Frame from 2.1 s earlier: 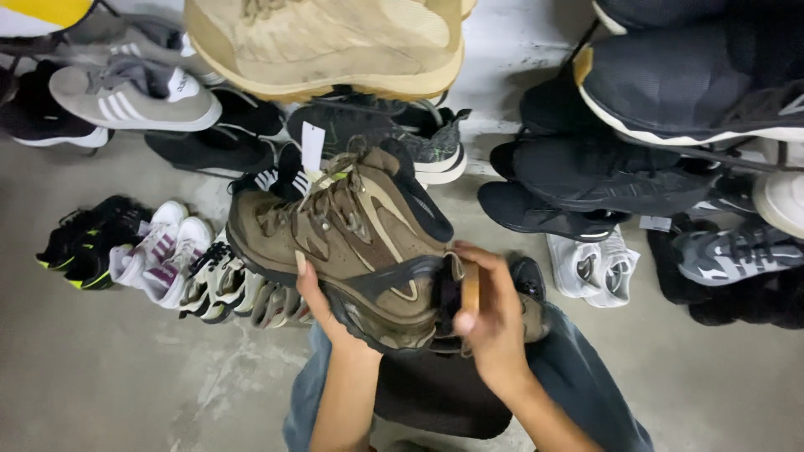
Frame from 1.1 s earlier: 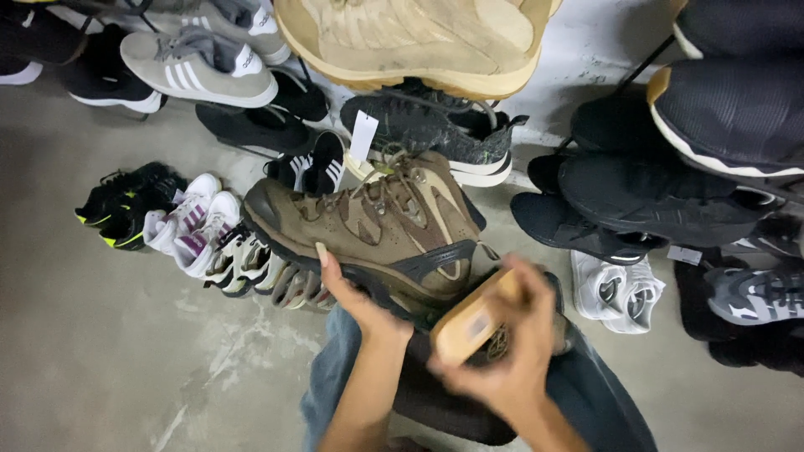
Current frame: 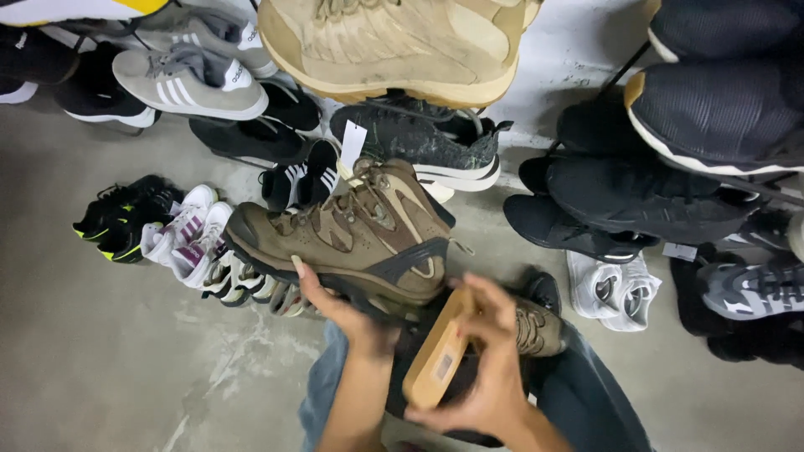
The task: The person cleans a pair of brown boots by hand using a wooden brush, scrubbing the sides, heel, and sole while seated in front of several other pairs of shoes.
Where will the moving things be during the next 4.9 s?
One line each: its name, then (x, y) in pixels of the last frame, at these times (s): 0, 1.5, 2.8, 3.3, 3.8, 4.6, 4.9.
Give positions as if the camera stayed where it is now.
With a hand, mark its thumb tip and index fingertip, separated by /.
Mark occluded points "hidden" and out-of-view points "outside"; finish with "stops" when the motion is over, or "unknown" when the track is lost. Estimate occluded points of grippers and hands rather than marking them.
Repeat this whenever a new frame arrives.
wooden shoe brush: (438, 349) (442, 344) (445, 335) (439, 358) (455, 341) (441, 376) (450, 364)
left hand: (301, 271)/(337, 213) (301, 272)/(336, 215) (313, 272)/(339, 219) (320, 273)/(333, 231) (324, 261)/(306, 285) (324, 254)/(306, 271) (325, 258)/(316, 242)
right hand: (407, 417)/(458, 321) (419, 410)/(458, 324) (420, 396)/(455, 299) (416, 435)/(443, 320) (432, 403)/(465, 311) (424, 446)/(439, 346) (434, 442)/(443, 333)

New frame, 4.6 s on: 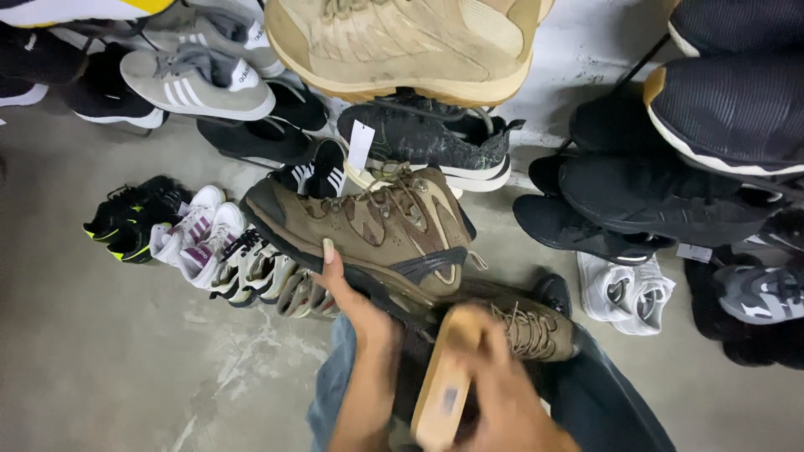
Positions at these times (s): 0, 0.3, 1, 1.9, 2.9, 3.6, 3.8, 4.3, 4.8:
brown hiking boot: (364, 241) (364, 242) (374, 240) (381, 240) (383, 241) (385, 242) (382, 241) (383, 242) (393, 236)
wooden shoe brush: (446, 377) (454, 365) (453, 364) (468, 338) (460, 339) (455, 350) (434, 382) (445, 355) (432, 375)
left hand: (327, 254)/(311, 270) (329, 257)/(320, 242) (344, 250)/(313, 271) (358, 256)/(319, 261) (363, 258)/(315, 252) (365, 254)/(318, 259) (360, 254)/(317, 262) (365, 257)/(318, 252) (389, 251)/(332, 270)
right hand: (429, 447)/(444, 347) (438, 443)/(448, 333) (427, 436)/(437, 333) (433, 397)/(466, 308) (422, 395)/(452, 312) (425, 413)/(447, 320) (407, 440)/(413, 359) (418, 422)/(430, 326) (408, 441)/(406, 354)

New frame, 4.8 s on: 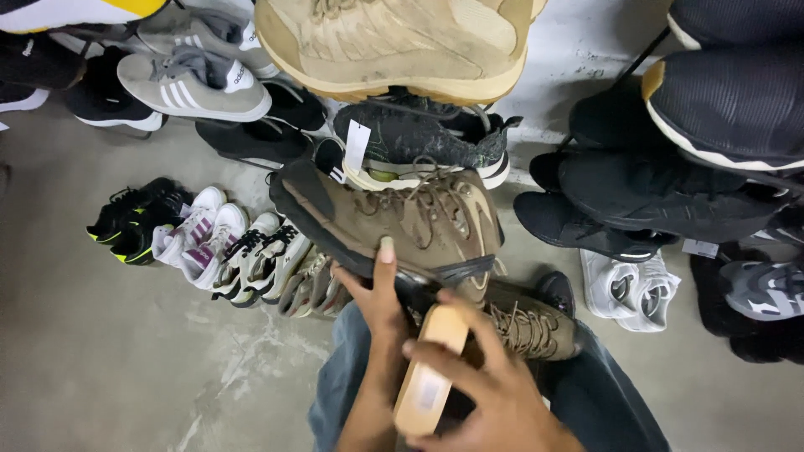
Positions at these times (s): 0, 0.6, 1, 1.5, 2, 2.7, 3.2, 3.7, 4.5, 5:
brown hiking boot: (392, 232) (397, 231) (401, 232) (411, 227) (400, 231) (411, 233) (401, 233) (403, 230) (403, 234) (410, 234)
wooden shoe brush: (431, 369) (437, 361) (457, 341) (453, 344) (458, 325) (470, 311) (465, 312) (462, 302) (479, 297) (473, 299)
left hand: (387, 247)/(332, 267) (405, 250)/(340, 259) (410, 256)/(344, 245) (420, 264)/(352, 256) (405, 256)/(347, 234) (400, 262)/(352, 256) (388, 258)/(342, 253) (388, 255)/(343, 253) (387, 258)/(342, 256) (406, 260)/(348, 255)
right hand: (408, 435)/(404, 348) (413, 425)/(419, 339) (424, 408)/(454, 309) (422, 411)/(450, 313) (432, 388)/(456, 295) (426, 365)/(466, 279) (426, 364)/(463, 284) (424, 355)/(460, 272) (431, 347)/(480, 266) (430, 352)/(472, 268)

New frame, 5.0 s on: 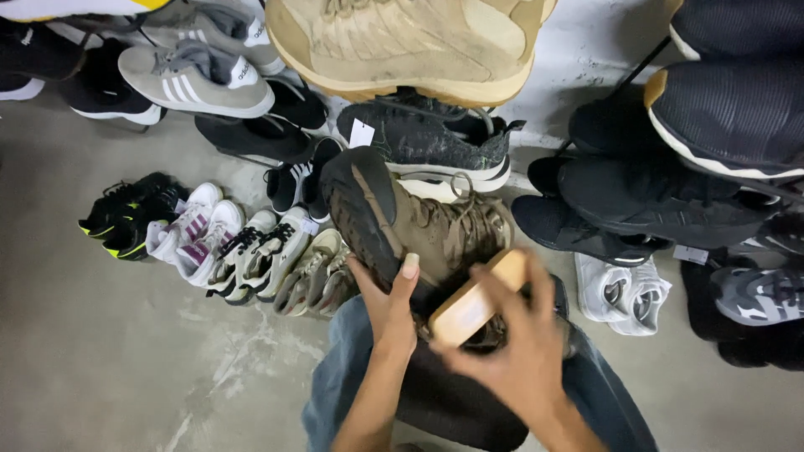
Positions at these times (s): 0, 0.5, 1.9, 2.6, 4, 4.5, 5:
brown hiking boot: (415, 234) (414, 233) (411, 233) (418, 235) (422, 233) (420, 232) (448, 259)
wooden shoe brush: (477, 299) (470, 310) (467, 297) (481, 292) (437, 352) (445, 340) (558, 300)
left hand: (411, 259)/(350, 253) (409, 257)/(348, 255) (415, 258)/(348, 255) (420, 263)/(351, 255) (413, 265)/(355, 256) (412, 262)/(353, 256) (396, 274)/(373, 236)
right hand: (435, 350)/(477, 268) (425, 363)/(466, 279) (426, 348)/(466, 266) (433, 343)/(479, 261) (412, 413)/(426, 321) (413, 389)/(438, 316) (498, 337)/(573, 271)

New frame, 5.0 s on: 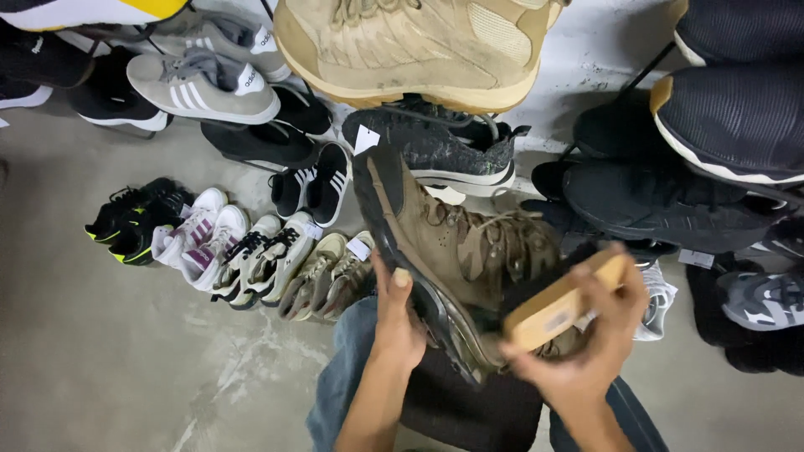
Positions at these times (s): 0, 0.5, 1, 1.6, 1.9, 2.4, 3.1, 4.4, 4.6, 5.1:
brown hiking boot: (452, 261) (483, 309) (500, 325) (523, 375) (497, 389) (406, 271) (369, 259) (419, 273) stops
wooden shoe brush: (563, 301) (624, 266) (651, 251) (589, 271) (557, 315) (544, 328) (485, 328) (530, 280) (580, 263) (584, 254)
left hand: (402, 276)/(378, 238) (370, 274)/(452, 239) (374, 319)/(461, 292) (490, 430)/(512, 321) (520, 419)/(516, 349) (418, 312)/(405, 282) (391, 307)/(380, 268) (441, 303)/(388, 251) (449, 309)/(400, 257) (448, 307)/(396, 257)
right hand: (504, 338)/(577, 272) (601, 288)/(652, 232) (604, 272)/(669, 215) (521, 310)/(587, 239) (499, 376)/(549, 293) (476, 375)/(550, 299) (434, 379)/(483, 302) (472, 311)/(524, 270) (502, 290)/(596, 245) (511, 286)/(591, 239)

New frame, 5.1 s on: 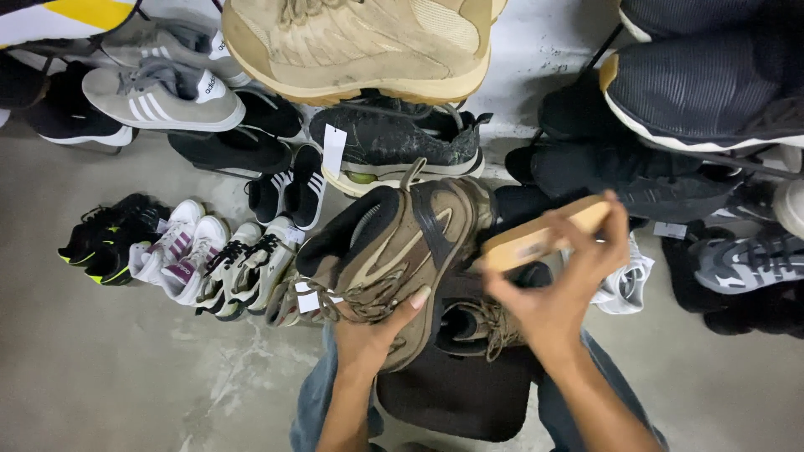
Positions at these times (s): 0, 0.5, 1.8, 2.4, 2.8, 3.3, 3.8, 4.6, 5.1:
brown hiking boot: (396, 261) (401, 261) (385, 272) (380, 266) stops
wooden shoe brush: (544, 234) (497, 262) (442, 338) (442, 337) (437, 338) (443, 314) (439, 360) (443, 343) (449, 318)
left hand: (422, 296)/(369, 252) (431, 292)/(390, 248) (406, 285)/(372, 249) (398, 279)/(356, 258) (395, 277)/(348, 266) (397, 275)/(351, 265) (404, 279)/(365, 253) (396, 279)/(347, 251) (399, 280)/(356, 252)
right hand: (478, 271)/(550, 219) (453, 294)/(485, 247) (439, 399)/(422, 327) (451, 404)/(428, 323) (437, 406)/(432, 300) (440, 377)/(447, 296) (442, 417)/(425, 334) (448, 408)/(430, 314) (420, 374)/(463, 290)

